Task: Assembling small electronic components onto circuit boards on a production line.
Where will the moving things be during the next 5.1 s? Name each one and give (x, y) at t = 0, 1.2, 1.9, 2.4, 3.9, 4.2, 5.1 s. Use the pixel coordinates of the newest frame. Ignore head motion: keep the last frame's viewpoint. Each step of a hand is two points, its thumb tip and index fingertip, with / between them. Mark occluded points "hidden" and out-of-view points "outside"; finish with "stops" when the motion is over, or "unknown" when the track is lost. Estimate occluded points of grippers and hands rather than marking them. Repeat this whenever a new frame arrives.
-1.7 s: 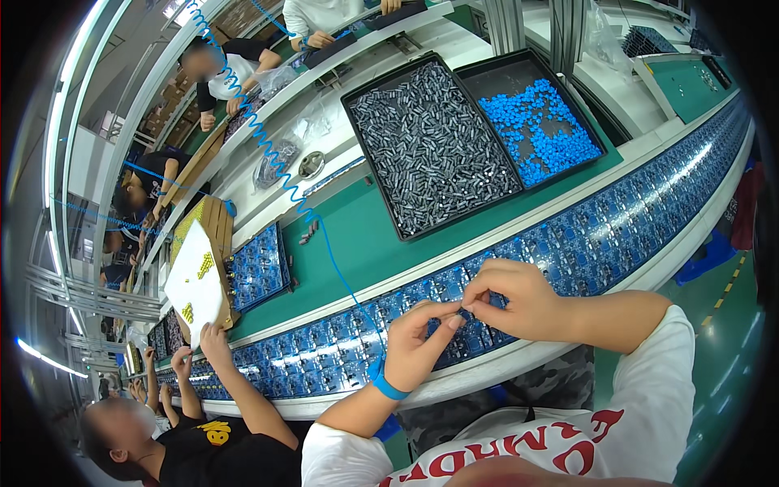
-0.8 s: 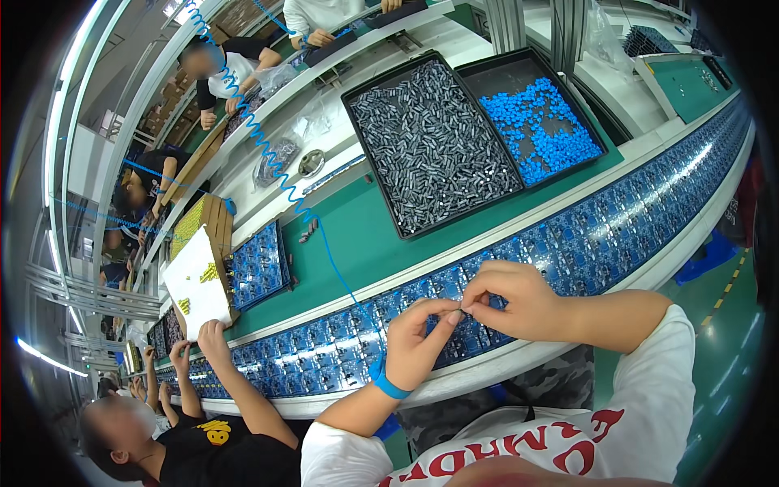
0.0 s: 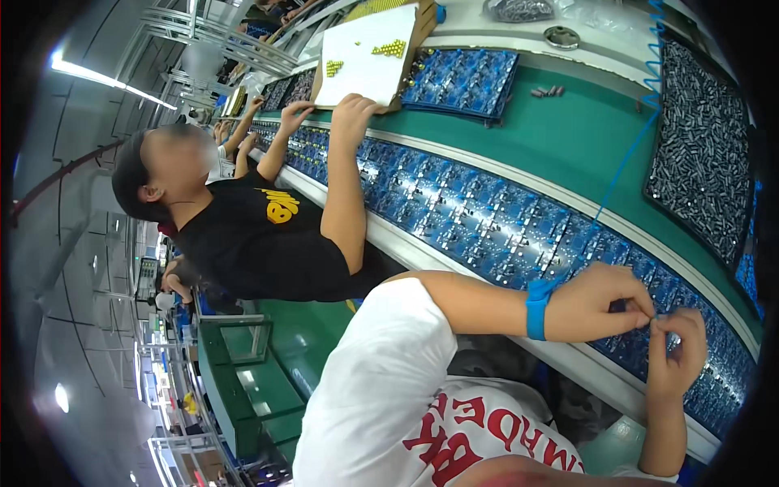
small black cylindrical capacitor: (651, 318) (649, 329) (634, 309) (637, 300) (646, 298) (644, 296) (644, 285)
small blue disc component: (656, 317) (655, 337) (643, 311) (645, 306) (651, 303) (651, 301) (651, 287)
left hand: (638, 323)/(643, 312) (635, 336)/(641, 330) (625, 311)/(633, 304) (631, 300)/(637, 293) (637, 302)/(644, 293) (637, 300)/(645, 292) (638, 287)/(645, 282)
right hand: (655, 327)/(662, 326) (657, 347)/(661, 351) (644, 319)/(649, 315) (645, 312)/(650, 308) (652, 307)/(658, 303) (651, 305)/(657, 300) (650, 296)/(654, 283)

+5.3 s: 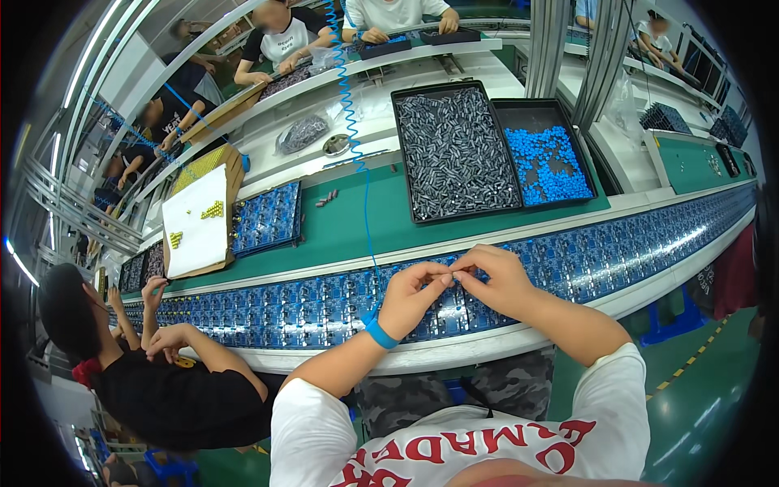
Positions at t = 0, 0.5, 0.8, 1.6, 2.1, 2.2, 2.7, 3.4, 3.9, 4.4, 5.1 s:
small black cylindrical capacitor: (452, 274) (452, 273) (454, 277) (437, 274) (441, 279) (440, 279) (418, 262) (458, 274) (464, 272) (462, 276) (474, 273)
left hand: (447, 278)/(452, 272) (448, 277)/(452, 272) (448, 281)/(452, 274) (436, 278)/(441, 272) (437, 283)/(442, 274) (436, 283)/(441, 274) (420, 267)/(425, 258) (452, 280)/(458, 269) (457, 281)/(462, 269) (462, 281)/(465, 272) (470, 280)/(474, 271)
right hand: (459, 277)/(455, 267) (459, 277)/(456, 269) (458, 278)/(455, 270) (446, 276)/(445, 270) (453, 277)/(447, 269) (452, 280)/(446, 271) (438, 271)/(433, 266) (464, 272)/(458, 265) (471, 268)/(465, 260) (484, 322)/(482, 323) outside/(321, 486)

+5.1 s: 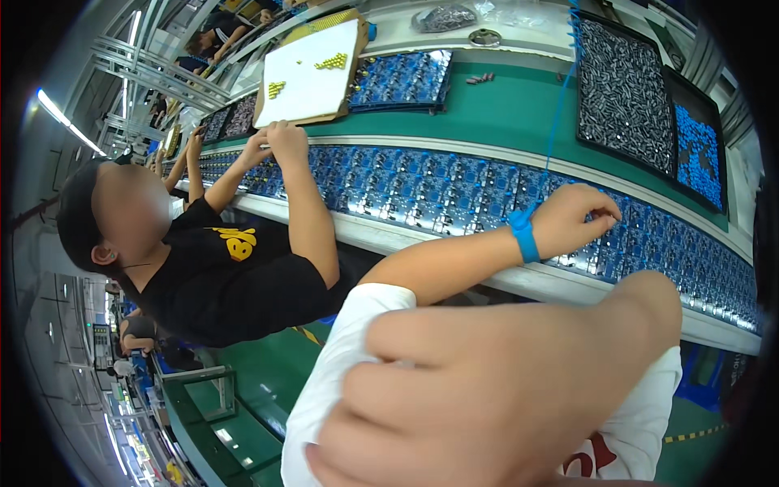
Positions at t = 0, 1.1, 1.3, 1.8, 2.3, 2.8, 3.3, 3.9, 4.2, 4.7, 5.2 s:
small black cylindrical capacitor: (617, 219) hidden hidden (604, 250) (593, 214) (614, 212) (640, 225) hidden hidden hidden hidden
small blue disc component: hidden hidden (667, 265) (662, 232) (658, 231) (678, 226) (680, 226) (682, 226) (683, 233) (680, 228) (673, 226)
left hand: (612, 224)/(616, 218) (592, 288)/(605, 287) (592, 277)/(604, 276) (591, 253)/(598, 251) (586, 215)/(593, 211) (610, 211)/(616, 207) (637, 218)/(642, 221) (635, 218)/(642, 224) (636, 225)/(638, 229) (638, 143)/(644, 124) (622, 134)/(623, 123)
right hand: (420, 462)/(458, 441) (676, 316)/(679, 304) (672, 275)/(675, 262) (668, 234)/(668, 226) (665, 234)/(665, 229) (681, 233)/(683, 226) (684, 234)/(685, 227) (684, 235)/(688, 226) (685, 240)/(688, 233) (683, 236)/(684, 229) (678, 236)/(679, 228)

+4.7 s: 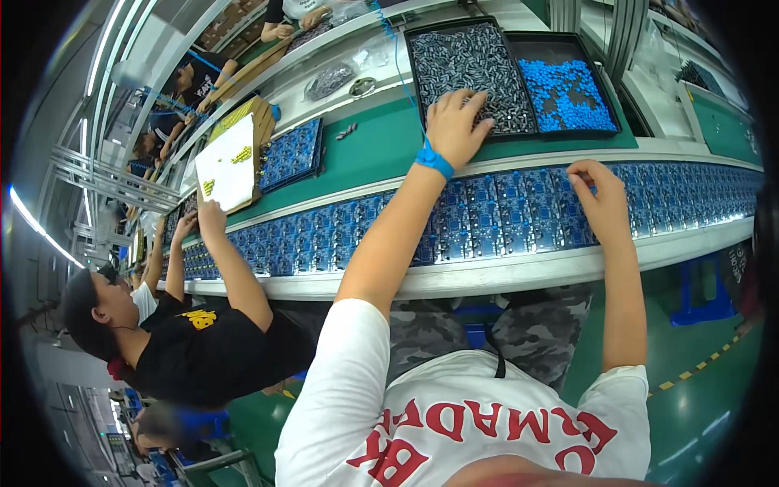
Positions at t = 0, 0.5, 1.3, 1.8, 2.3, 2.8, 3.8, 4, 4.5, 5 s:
small blue disc component: (568, 174) (560, 176) (544, 191) hidden hidden hidden hidden hidden hidden hidden
small black cylindrical capacitor: hidden hidden (479, 114) (483, 114) (476, 111) (472, 107) (525, 217) (524, 218) hidden hidden
left hand: (493, 121)/(493, 101) (482, 121)/(481, 111) (476, 114)/(476, 108) (480, 118)/(482, 113) (473, 113)/(474, 108) (467, 110)/(470, 103) (519, 216)/(525, 212) (515, 218)/(524, 214) (516, 220)/(526, 219) (484, 115)/(483, 102)
right hand: (575, 179)/(573, 172) (570, 182)/(567, 175) (551, 192)/(551, 189) (553, 197)/(551, 194) (540, 107)/(539, 100) (540, 108)/(540, 101) (545, 100)/(545, 102) (544, 99)/(544, 101) (545, 99)/(543, 98) (547, 95)/(547, 92)

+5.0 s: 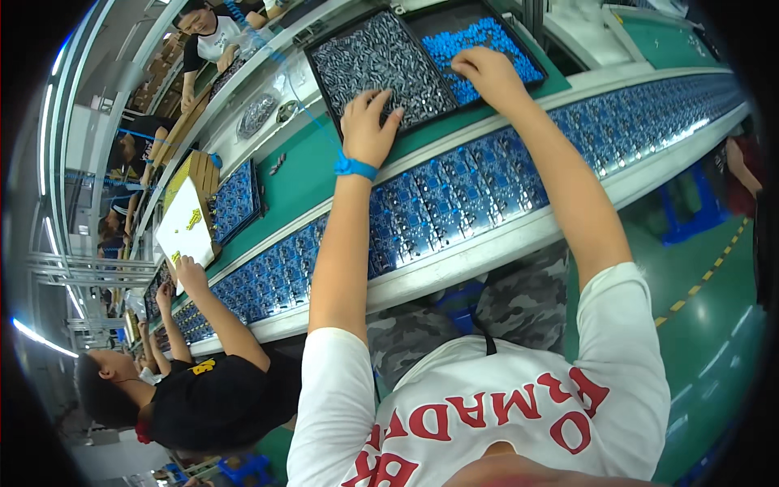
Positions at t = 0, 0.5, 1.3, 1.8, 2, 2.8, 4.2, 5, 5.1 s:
small blue disc component: (453, 66) (480, 50) (486, 205) (485, 194) hidden hidden hidden hidden hidden
small black cylindrical capacitor: hidden hidden (383, 99) (400, 94) (418, 122) (446, 223) (453, 222) (470, 228) (470, 226)
left hand: (397, 108)/(393, 95) (401, 109)/(397, 104) (385, 102)/(384, 100) (396, 97)/(398, 94) (412, 124)/(415, 119) (436, 223)/(439, 221) (445, 231)/(446, 219) (460, 234)/(466, 225) (460, 233)/(467, 224)
right hand: (457, 66)/(457, 63) (479, 56)/(476, 53) (496, 205)/(490, 199) (492, 193)/(488, 189) (490, 197)/(485, 193) (487, 217)/(487, 214) (559, 137)/(546, 126) (512, 66)/(514, 62) (512, 62)/(517, 59)

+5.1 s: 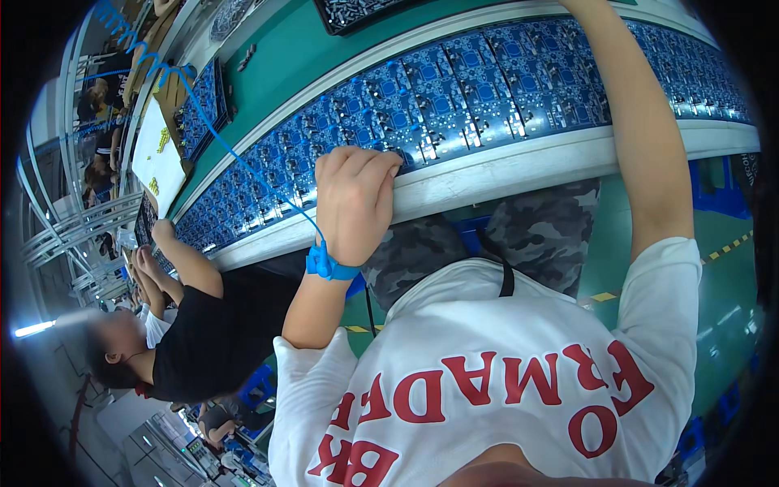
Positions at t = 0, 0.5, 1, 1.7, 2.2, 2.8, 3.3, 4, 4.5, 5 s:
small blue disc component: hidden outside (444, 17) (435, 39) hidden hidden hidden hidden hidden hidden
small black cylindrical capacitor: hidden hidden hidden hidden hidden (383, 73) (408, 75) (418, 79) hidden hidden
small blue disc component: hidden hidden hidden hidden hidden hidden hidden hidden outside (439, 68)
left hand: (388, 172)/(396, 161) (406, 178)/(416, 164) outside outside outside (370, 77)/(378, 65) (399, 75)/(405, 68) (407, 74)/(416, 74) (406, 70)/(417, 66) outside
right hand: outside outside (451, 15)/(447, 10) (445, 34)/(439, 32) (443, 36)/(435, 37) outside outside outside outside (448, 66)/(440, 64)

